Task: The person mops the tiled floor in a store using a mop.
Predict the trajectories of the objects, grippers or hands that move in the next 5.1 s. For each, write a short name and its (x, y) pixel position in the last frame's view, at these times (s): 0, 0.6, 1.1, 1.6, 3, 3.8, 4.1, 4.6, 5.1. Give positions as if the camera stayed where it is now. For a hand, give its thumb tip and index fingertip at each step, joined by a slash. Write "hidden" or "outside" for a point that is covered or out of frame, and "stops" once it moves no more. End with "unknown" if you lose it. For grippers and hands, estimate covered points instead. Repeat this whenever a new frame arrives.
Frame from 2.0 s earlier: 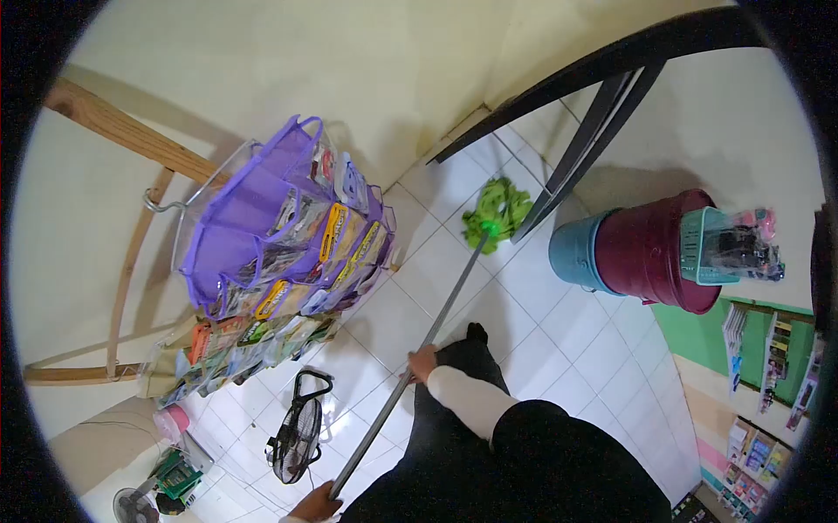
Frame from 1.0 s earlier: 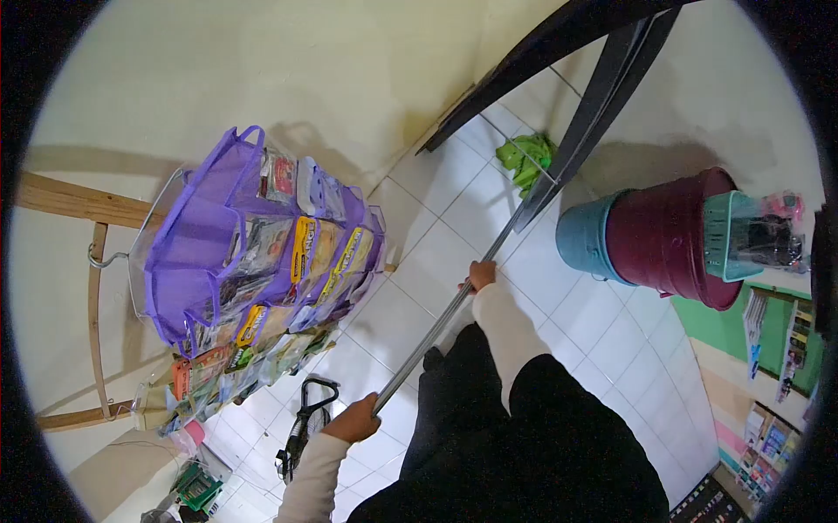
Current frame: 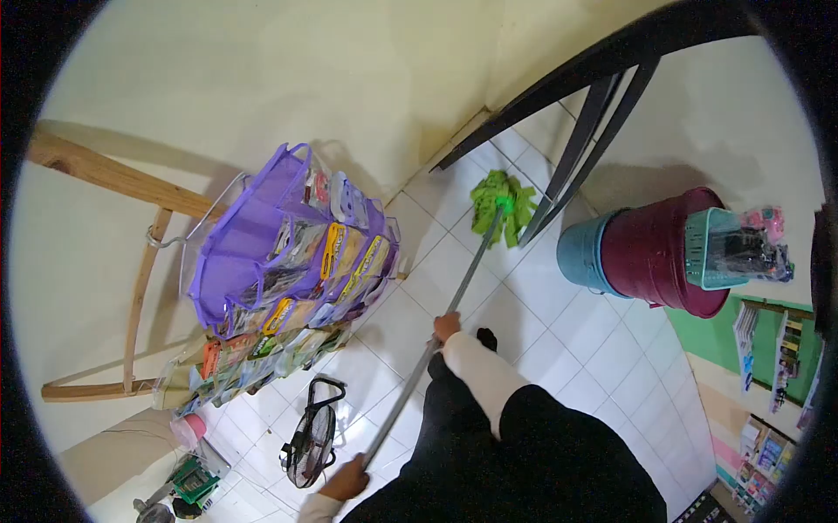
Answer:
mop with green head and metal handle: (503, 208) (504, 153) (446, 247) (448, 399) (685, 381) (652, 330) (619, 362) (507, 326) (597, 454)
left hand: (368, 474)/(363, 456) (434, 396)/(425, 387) outside/(363, 514) outside (656, 398)/(652, 393) (618, 357)/(618, 351) (601, 381)/(600, 372) (511, 336)/(506, 320) (531, 396)/(520, 391)
right hand: (430, 338)/(439, 325) (463, 265)/(471, 261) (404, 371)/(412, 375) (364, 387)/(384, 393) (736, 504)/(740, 501) outside/(718, 520) unknown

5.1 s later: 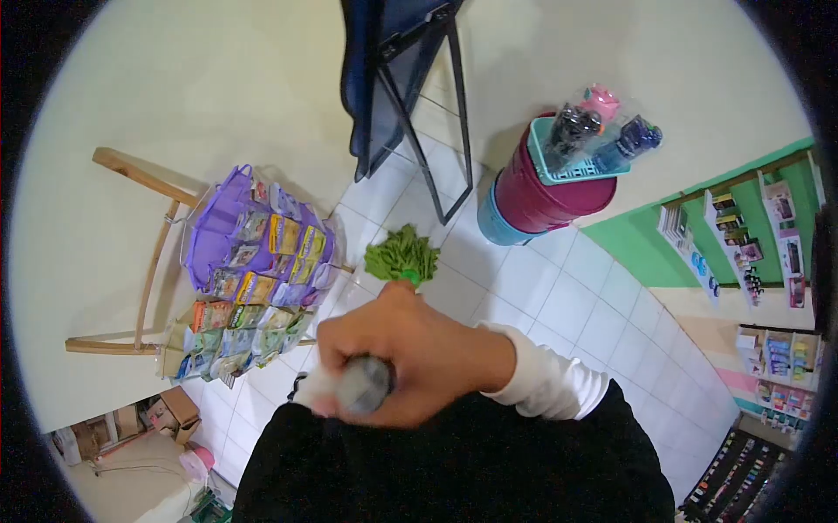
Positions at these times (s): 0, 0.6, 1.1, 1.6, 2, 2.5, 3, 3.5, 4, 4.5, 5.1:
mop with green head and metal handle: (409, 272) (515, 328) (467, 422) (455, 496) (531, 440) (514, 433) (403, 418) (308, 394) (295, 471) outside (426, 446)
left hand: (414, 294)/(404, 291) (484, 350)/(472, 355) (467, 412)/(458, 417) (468, 460)/(460, 464) (509, 419)/(500, 428) (524, 370)/(512, 374) (513, 354)/(498, 346) (411, 352)/(405, 351) (358, 422)/(357, 430) (409, 466)/(404, 471) (488, 359)/(480, 358)
right hand: (343, 407)/(349, 379) outside/(551, 519) outside outside outside (659, 494)/(647, 488) outside/(601, 492) (420, 498)/(443, 481) outside outside (550, 504)/(547, 508)

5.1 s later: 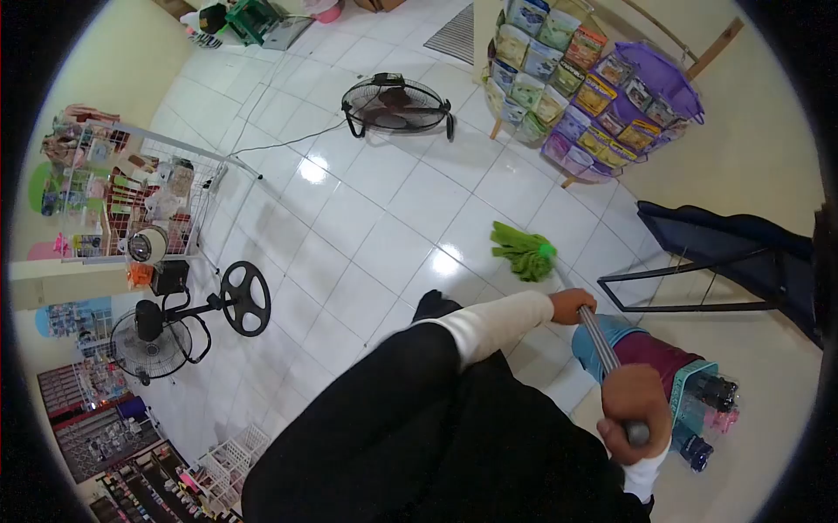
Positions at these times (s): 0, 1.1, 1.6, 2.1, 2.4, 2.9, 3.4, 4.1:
mop with green head and metal handle: (543, 252) (243, 231) (217, 295) (364, 313) (393, 286) (229, 328) (205, 354) (233, 257)
left hand: (587, 323)/(588, 315) (319, 269)/(317, 263) (323, 289)/(320, 288) (523, 379)/(520, 368) (502, 327)/(496, 320) (326, 329)/(322, 326) (272, 358)/(269, 353) (325, 275)/(321, 273)
right hand: (607, 427)/(626, 422) (248, 283)/(271, 276) (266, 277)/(287, 285) unknown

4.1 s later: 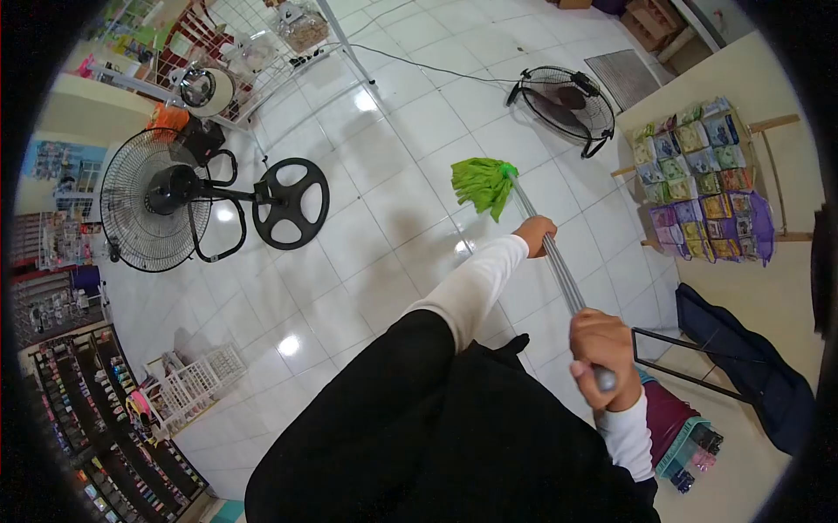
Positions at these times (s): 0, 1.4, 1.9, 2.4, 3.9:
mop with green head and metal handle: (507, 174) (574, 321) (623, 343) (414, 352) (501, 275)
left hand: (550, 246)/(546, 241) (586, 358)/(585, 349) (622, 363)/(619, 359) (454, 351)/(451, 344) (547, 340)/(533, 334)
right hand: (577, 365)/(596, 362) (672, 474)/(672, 473) (667, 484)/(667, 480) (541, 473)/(542, 461) (510, 484)/(532, 483)

